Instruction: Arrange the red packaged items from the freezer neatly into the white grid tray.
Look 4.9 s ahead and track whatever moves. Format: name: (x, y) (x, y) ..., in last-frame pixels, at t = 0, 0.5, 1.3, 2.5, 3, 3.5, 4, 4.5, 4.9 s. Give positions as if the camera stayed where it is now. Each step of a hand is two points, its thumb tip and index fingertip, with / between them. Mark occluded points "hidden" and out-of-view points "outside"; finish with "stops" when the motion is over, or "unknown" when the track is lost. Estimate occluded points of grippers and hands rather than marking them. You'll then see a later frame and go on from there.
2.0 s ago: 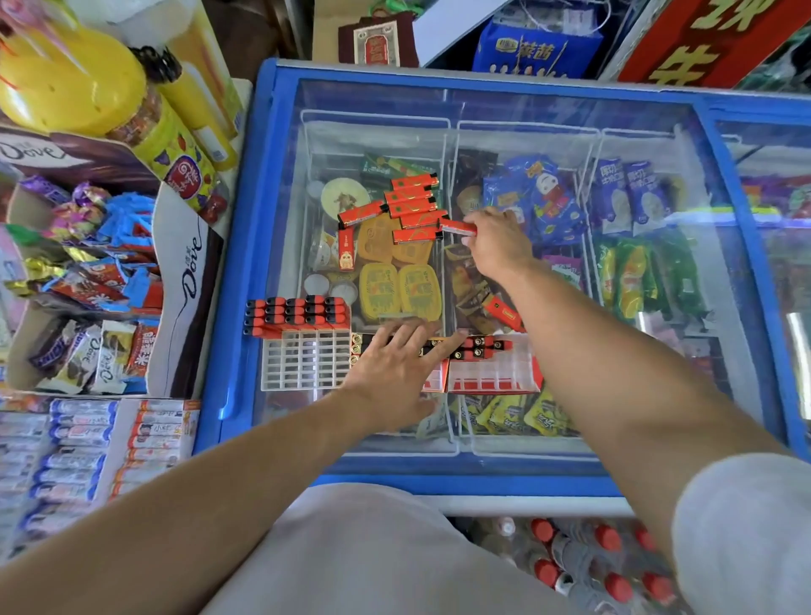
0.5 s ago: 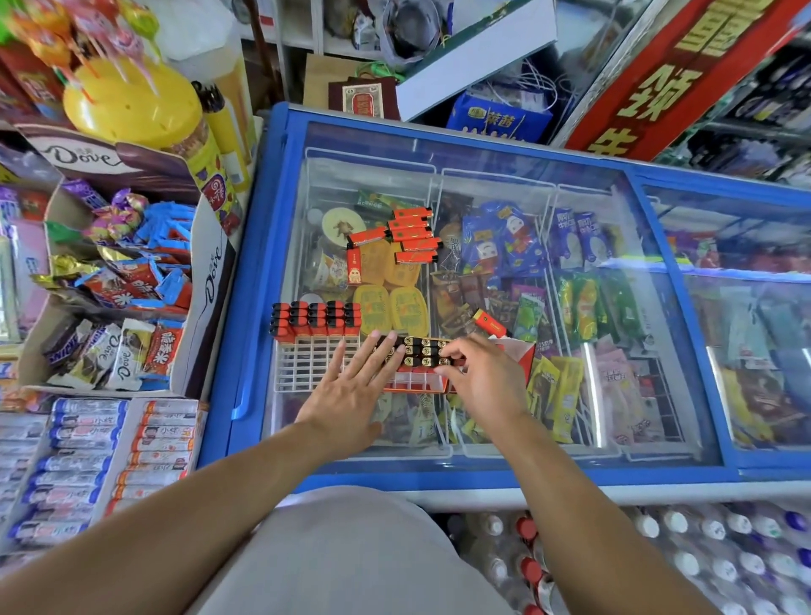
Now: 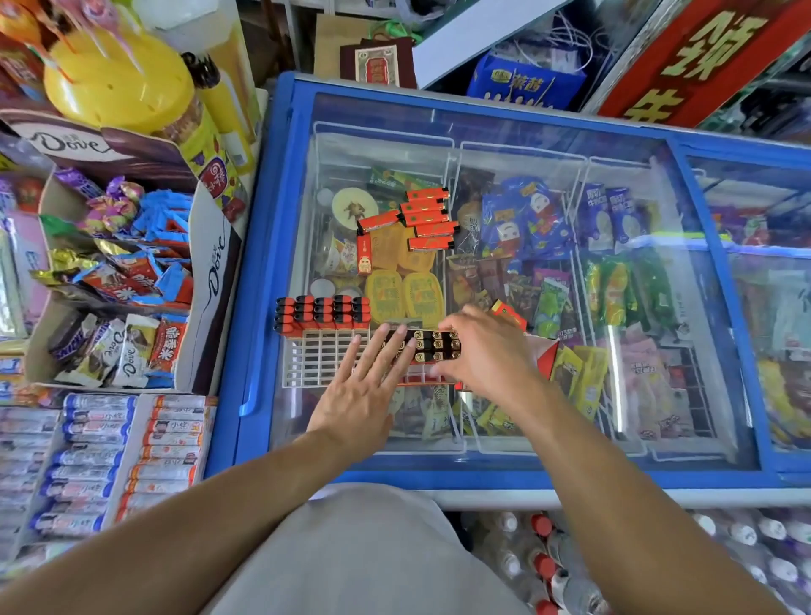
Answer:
red lighter with black top: (436, 228) (436, 229) (416, 376) (385, 364) hidden hidden hidden hidden hidden
red lighter with black top: (431, 242) (431, 242) (431, 242) (431, 242) (440, 241) (457, 255) (416, 382) (423, 373) (408, 374)
left hand: (395, 403)/(403, 337) (397, 418)/(404, 339) (380, 435)/(366, 356) (382, 445)/(369, 358) (392, 399)/(376, 329) (375, 416)/(373, 340) (380, 421)/(375, 349) (374, 428)/(372, 358) (374, 427)/(376, 354)
right hand: (428, 367)/(441, 323) (442, 230)/(448, 222) (430, 365)/(419, 345) (385, 364)/(394, 349) (430, 254)/(443, 261) (451, 262)/(463, 261) (409, 385)/(411, 375) (414, 366)/(423, 356) (413, 376)/(408, 358)

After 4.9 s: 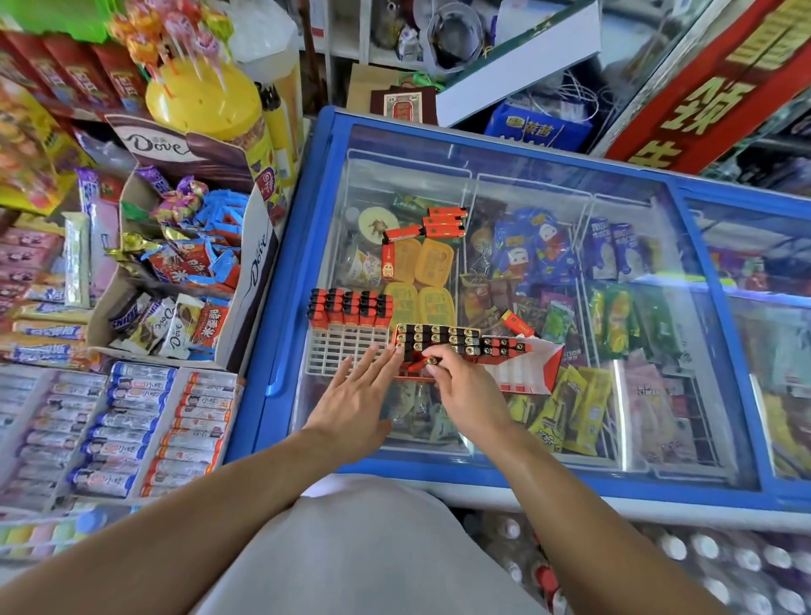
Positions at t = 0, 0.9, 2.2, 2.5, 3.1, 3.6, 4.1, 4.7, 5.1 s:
red lighter with black top: (444, 232) (444, 232) (480, 345) (446, 359) (446, 358) (440, 356) hidden hidden hidden
red lighter with black top: (403, 232) (403, 232) (403, 232) (403, 232) (403, 232) (403, 232) (403, 232) (405, 242) (465, 249)
left hand: (390, 414)/(397, 344) (421, 395)/(428, 327) (412, 400)/(425, 332) (411, 405)/(428, 332) (409, 406)/(428, 333) (412, 407)/(428, 333) (414, 404)/(433, 335) (401, 410)/(431, 338) (409, 411)/(435, 339)
right hand: (430, 365)/(425, 350) (457, 275)/(455, 258) (464, 350)/(468, 344) (439, 365)/(444, 349) (441, 363)/(440, 351) (437, 360)/(444, 345) (479, 287)/(481, 274) (426, 246)/(411, 229) (465, 245)/(462, 252)

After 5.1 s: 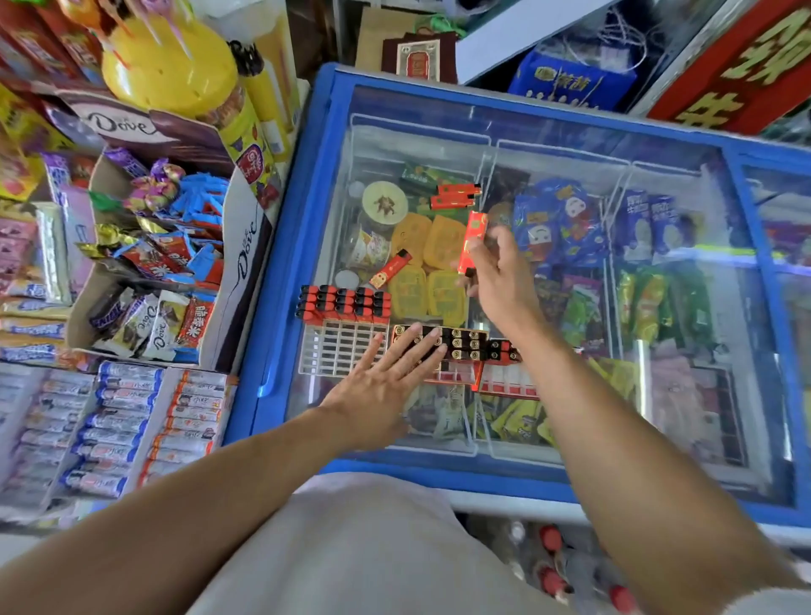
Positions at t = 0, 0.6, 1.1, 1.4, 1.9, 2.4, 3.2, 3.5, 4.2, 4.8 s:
red lighter with black top: (473, 242) (482, 379) (460, 368) (462, 368) (459, 372) hidden hidden hidden hidden hidden
red lighter with cartoon print: (390, 269) (390, 269) (390, 269) (390, 269) (390, 269) (387, 274) (396, 291) (320, 331) (314, 321) hidden
left hand: (408, 418)/(437, 343) (409, 419)/(436, 344) (411, 421)/(437, 343) (411, 420)/(437, 343) (412, 420)/(436, 344) (413, 426)/(452, 362) (366, 394)/(383, 360) (339, 423)/(327, 355) (317, 399)/(318, 360) (335, 295)/(327, 284)
right hand: (472, 238)/(470, 244) (488, 379)/(475, 366) (460, 372)/(460, 355) (458, 373)/(462, 357) (463, 374)/(468, 351) (419, 280)/(395, 258) (394, 291)/(404, 276) (336, 329)/(344, 316) (325, 324)/(330, 318) (449, 236)/(447, 201)

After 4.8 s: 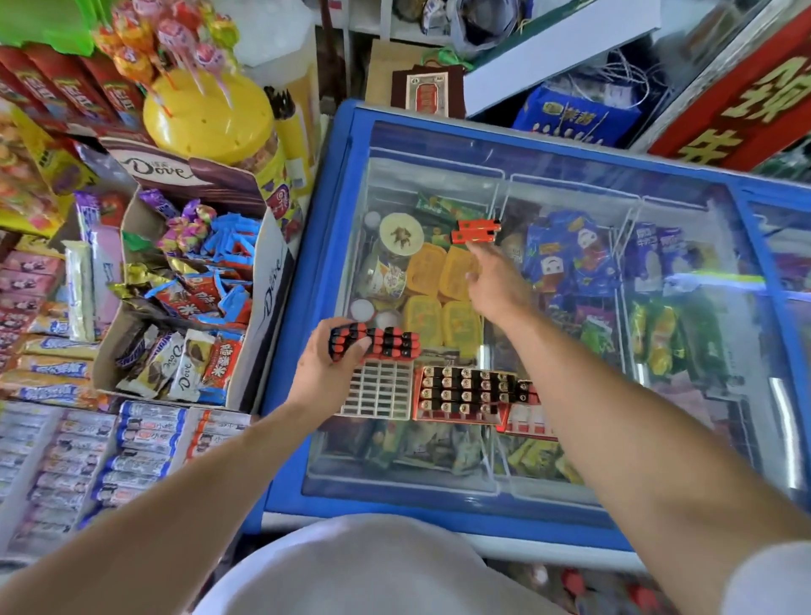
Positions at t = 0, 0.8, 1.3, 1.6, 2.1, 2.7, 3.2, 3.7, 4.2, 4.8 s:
red lighter with black top: (473, 237) (474, 286) (548, 401) (522, 424) (513, 408) (514, 408) (509, 408) hidden hidden hidden
red lighter with black top: (555, 358) (555, 358) (555, 358) (555, 358) (555, 358) (555, 358) (555, 358) (553, 357) (542, 347) (577, 418)
left hand: (363, 336)/(355, 324) (379, 360)/(360, 320) (383, 356)/(397, 333) (429, 377)/(436, 326) (460, 470)/(488, 397) (459, 468)/(486, 398) (446, 458)/(486, 396) (483, 458)/(510, 390) stops
right hand: (472, 273)/(470, 239) (464, 295)/(479, 301) (522, 404)/(531, 395) (504, 430)/(507, 410) (511, 412)/(512, 395) (510, 418)/(518, 409) (508, 413)/(508, 401) (566, 369)/(578, 361) (531, 355)/(537, 343) (580, 421)/(585, 408)

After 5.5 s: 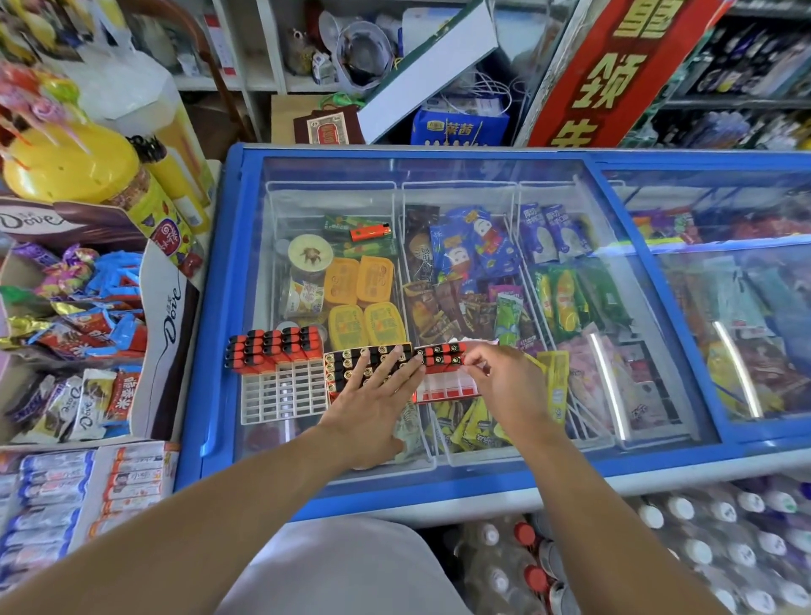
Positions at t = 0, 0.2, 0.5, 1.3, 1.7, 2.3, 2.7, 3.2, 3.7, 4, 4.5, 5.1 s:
red lighter with black top: (370, 232) (370, 232) (370, 232) (370, 248) (405, 313) (339, 413) (335, 401) (339, 399) (334, 397) stops
left hand: (409, 434)/(421, 363) (409, 431)/(416, 360) (382, 408)/(368, 335) (365, 418)/(364, 342) (346, 412)/(337, 349) (327, 466)/(324, 393) (329, 470)/(325, 395) stops
right hand: (464, 371)/(469, 365) (465, 360)/(469, 355) (421, 303)/(414, 293) (373, 255)/(384, 247) (393, 315)/(386, 303) (320, 423)/(334, 403) (328, 406)/(336, 393) (339, 403)/(338, 386) (329, 402)/(337, 388) (338, 401)/(335, 391) (333, 401)/(348, 390) (328, 407)/(334, 385)

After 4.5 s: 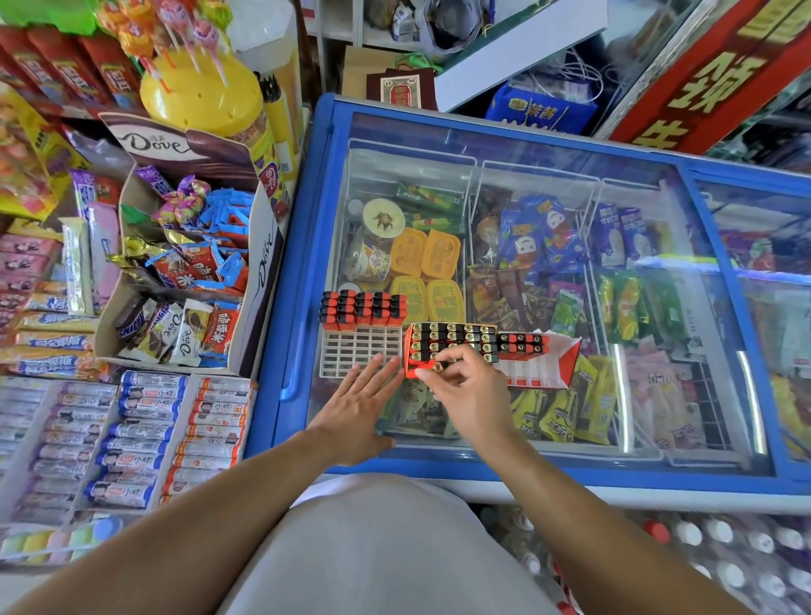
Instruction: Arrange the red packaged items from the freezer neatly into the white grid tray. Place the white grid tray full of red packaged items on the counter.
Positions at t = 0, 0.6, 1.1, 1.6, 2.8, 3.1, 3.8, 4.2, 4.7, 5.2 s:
white grid tray: (361, 345) (361, 345) (361, 345) (354, 419) (304, 513) (236, 564) outside outside outside outside
left hand: (398, 436)/(402, 362) (399, 435)/(402, 362) (398, 448)/(400, 372) (341, 442)/(338, 407) (250, 553)/(252, 505) outside/(165, 578) outside outside outside outside
right hand: (422, 370)/(435, 362) (413, 374)/(419, 354) (414, 384)/(413, 377) (395, 423)/(409, 399) (332, 553)/(348, 500) (267, 602)/(279, 539) outside outside outside outside

